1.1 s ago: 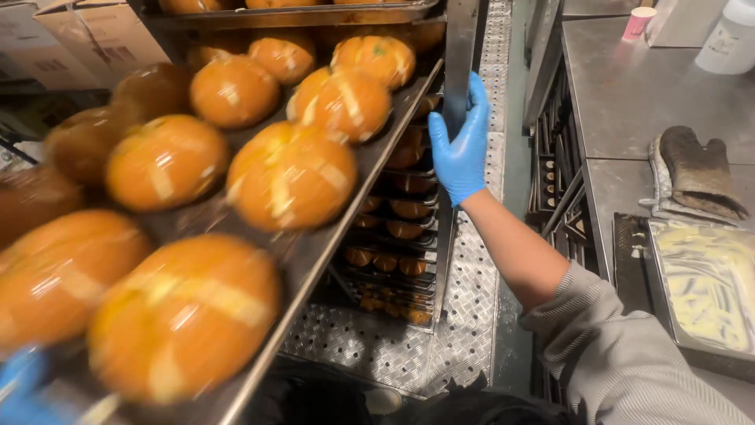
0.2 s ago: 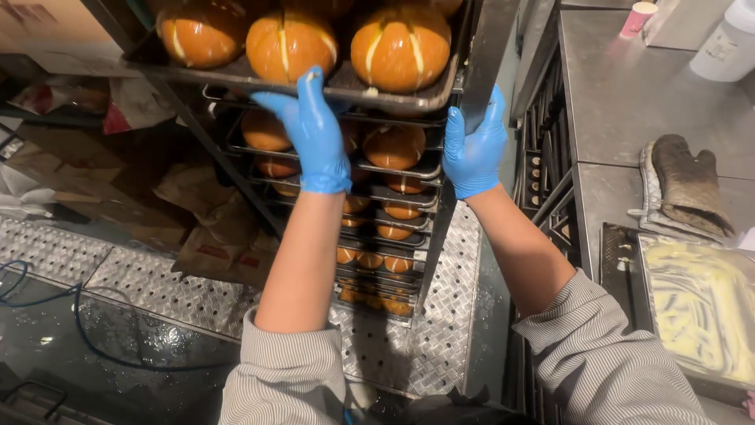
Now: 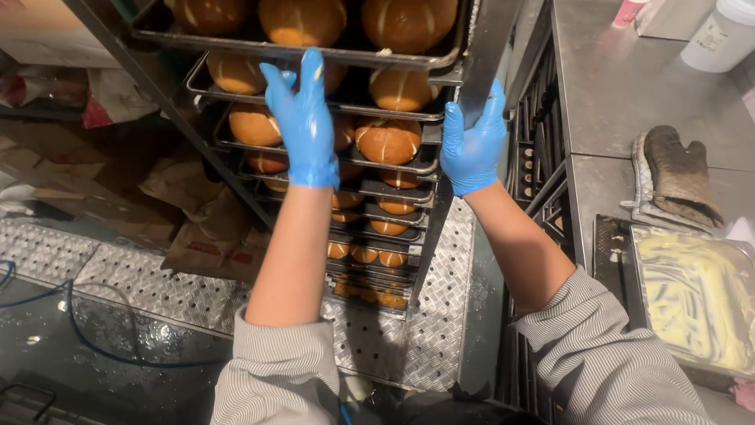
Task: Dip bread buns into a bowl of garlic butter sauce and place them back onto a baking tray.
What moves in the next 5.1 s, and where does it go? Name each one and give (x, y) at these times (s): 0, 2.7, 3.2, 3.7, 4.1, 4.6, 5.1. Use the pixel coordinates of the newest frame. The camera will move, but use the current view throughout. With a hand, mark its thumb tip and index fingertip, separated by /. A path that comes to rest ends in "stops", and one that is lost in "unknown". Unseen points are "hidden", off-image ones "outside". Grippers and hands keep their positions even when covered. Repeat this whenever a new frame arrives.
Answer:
black perforated tray of cream-filled buns: hidden (294, 312) (415, 217) (549, 42) (752, 59) outside outside
right hand: (449, 106)/(490, 72) (523, 403)/(479, 382) (652, 299)/(602, 283) outside outside outside outside

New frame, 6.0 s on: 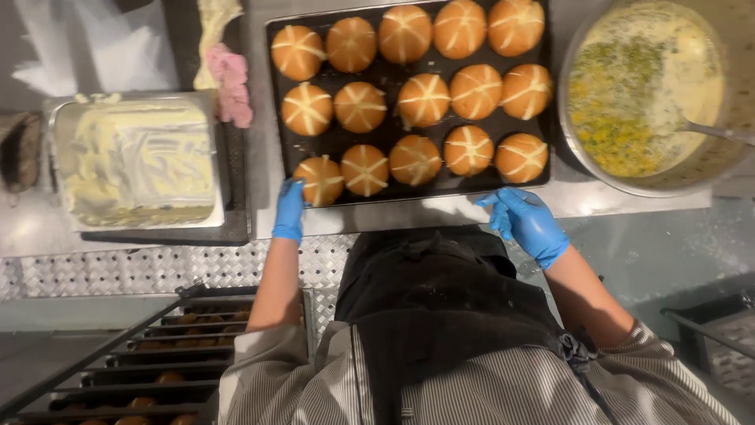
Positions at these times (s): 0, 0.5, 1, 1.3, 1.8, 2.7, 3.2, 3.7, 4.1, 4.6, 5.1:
black perforated tray of cream-filled buns: (409, 100) (444, 91) stops
metal ladle: (705, 130) (705, 130) (705, 130) (710, 151) (727, 149) (728, 147) (722, 146) (719, 137) (717, 137) (716, 126) (709, 119)
round bun with cream star: (317, 181) (287, 185) (453, 156) (524, 121) (639, 100) (688, 89) (713, 85) (698, 76) (699, 84) (669, 53) (405, 145)
left hand: (300, 181)/(301, 176) (276, 191)/(282, 165) (444, 151)/(457, 112) (507, 97)/(549, 87) (645, 120)/(651, 69) (655, 96)/(637, 75) (628, 81)/(649, 83) (660, 105)/(640, 70) (631, 86)/(625, 86) (403, 128)/(416, 109) (298, 183)/(305, 170)
right hand: (504, 189)/(485, 203) (573, 187)/(548, 200) outside outside outside outside outside/(754, 150) outside/(753, 141) (754, 150)/(748, 139) outside outside/(749, 120)

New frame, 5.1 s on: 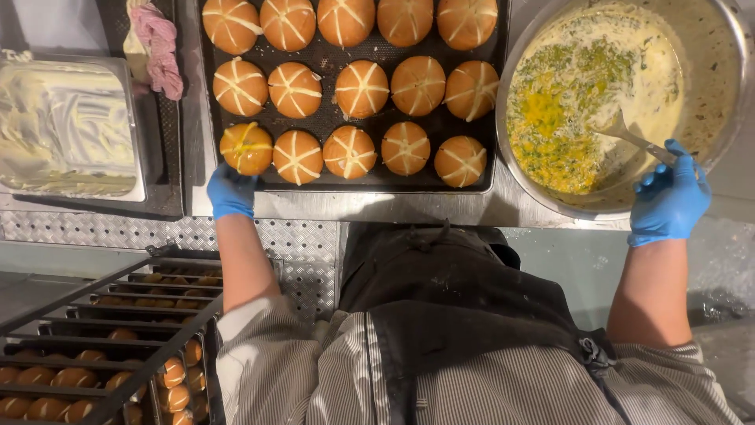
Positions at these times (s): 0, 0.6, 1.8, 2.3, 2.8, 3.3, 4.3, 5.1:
metal ladle: (637, 141) (603, 155) (596, 172) (629, 165) (629, 168) (628, 165) (645, 123) (603, 136)
round bun with cream star: (297, 156) (308, 151) (386, 137) (539, 139) (528, 146) (533, 155) (271, 174) (279, 164)
left hand: (223, 162)/(234, 150) (276, 159)/(280, 159) (319, 139)/(350, 107) (521, 167)/(544, 118) (515, 159)/(537, 136) (512, 164)/(540, 131) (263, 182)/(279, 158) (317, 173)/(323, 170)
right hand: (684, 159)/(673, 147) (640, 169)/(620, 162) (655, 186)/(635, 182) (683, 178)/(664, 176) (682, 182)/(662, 175) (682, 174)/(663, 174) (713, 128)/(693, 125) (653, 139)/(638, 142)

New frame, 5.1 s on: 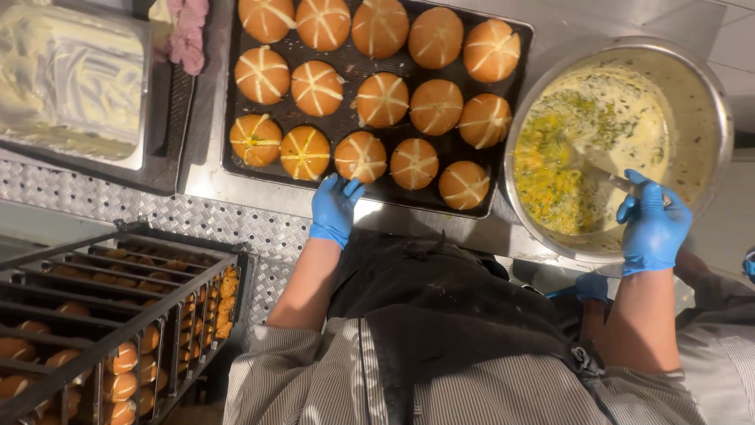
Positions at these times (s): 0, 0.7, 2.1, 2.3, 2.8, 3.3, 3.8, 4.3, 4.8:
metal ladle: (608, 177) (603, 164) (642, 164) (642, 167) (641, 163) (639, 167) (637, 169) (639, 176) (637, 170)
round bun with cream star: (360, 157) (362, 158) (591, 149) (536, 145) (537, 151) (567, 163) (572, 163) (566, 154) (395, 171)
left hand: (331, 176)/(337, 174) (337, 166)/(342, 155) (573, 173)/(594, 135) (551, 157)/(565, 145) (554, 162)/(570, 149) (548, 167)/(566, 151) (547, 181)/(566, 149) (523, 134)/(542, 140) (353, 164)/(376, 152)
right hand: (653, 186)/(639, 186) (632, 177)/(618, 169) (701, 180)/(679, 174) (701, 182)/(680, 174) (702, 178)/(679, 174) (698, 183)/(678, 180) (697, 187)/(679, 181) (692, 192)/(670, 186) (693, 186)/(675, 178)

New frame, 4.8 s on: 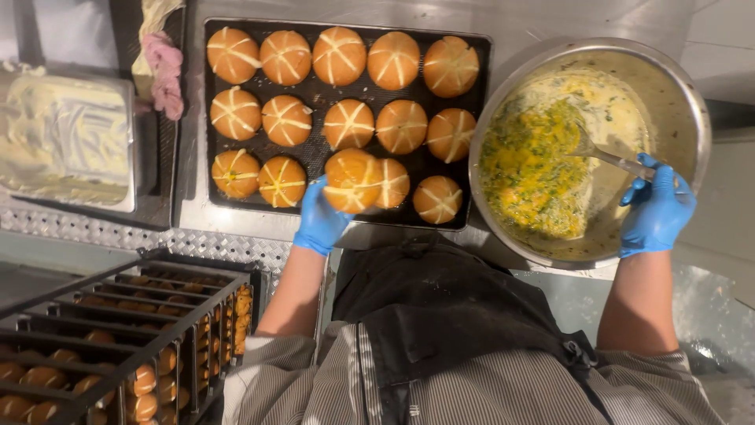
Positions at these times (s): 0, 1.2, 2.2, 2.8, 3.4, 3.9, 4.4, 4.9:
metal ladle: (609, 157) (596, 169) (584, 166) (620, 180) (610, 187) (609, 183) (602, 182) (609, 187)
round bun with cream star: (352, 181) (340, 171) stops
round bun with cream star: (348, 124) (360, 127) (347, 116) (488, 129) (518, 157) (521, 164) (528, 155) (394, 111)
left hand: (325, 178)/(348, 164) (340, 128)/(341, 127) (306, 131)/(341, 90) (477, 136)/(481, 103) (513, 164)/(524, 144) (509, 172)/(527, 147) (528, 169)/(519, 130) (362, 113)/(381, 104)
right hand: (664, 168)/(647, 162) (646, 175)/(628, 174) (622, 188)/(606, 186) (670, 199)/(650, 205) (662, 202)/(643, 205) (658, 195)/(640, 199) (652, 194)/(634, 200) (658, 201)/(640, 207)

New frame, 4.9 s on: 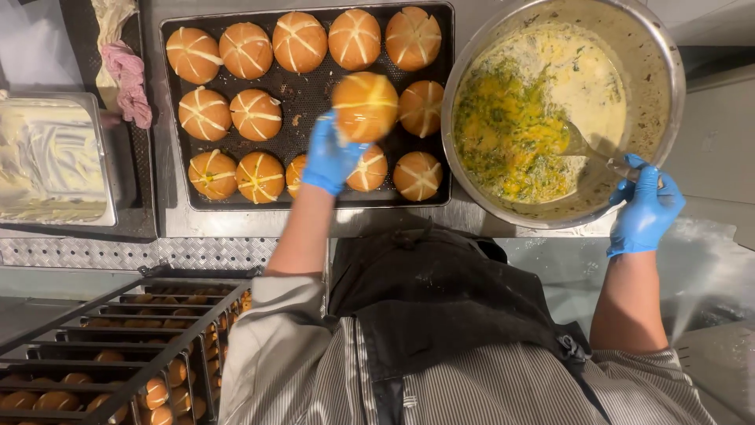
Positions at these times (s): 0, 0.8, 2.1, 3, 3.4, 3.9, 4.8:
metal ladle: (599, 157) (569, 163) (592, 161) (599, 157) (565, 150) (582, 154) (595, 158)
round bun with cream star: (365, 106) (464, 129) (468, 149) (319, 120) (298, 124) stops
round bun with cream star: (367, 169) (367, 169) (367, 169) (367, 169) (367, 169) (361, 163) (411, 155)
left hand: (331, 112)/(352, 100) (438, 130)/(453, 103) (443, 140)/(461, 140) (289, 111)/(290, 106) (352, 191)/(357, 187) (354, 173)/(356, 169) (344, 147)/(387, 125)
right hand: (650, 167)/(632, 175) (606, 173)/(590, 169) (647, 170)/(631, 173) (655, 164)/(635, 169) (606, 153)/(590, 155) (629, 172)/(613, 170) (657, 168)/(638, 171)

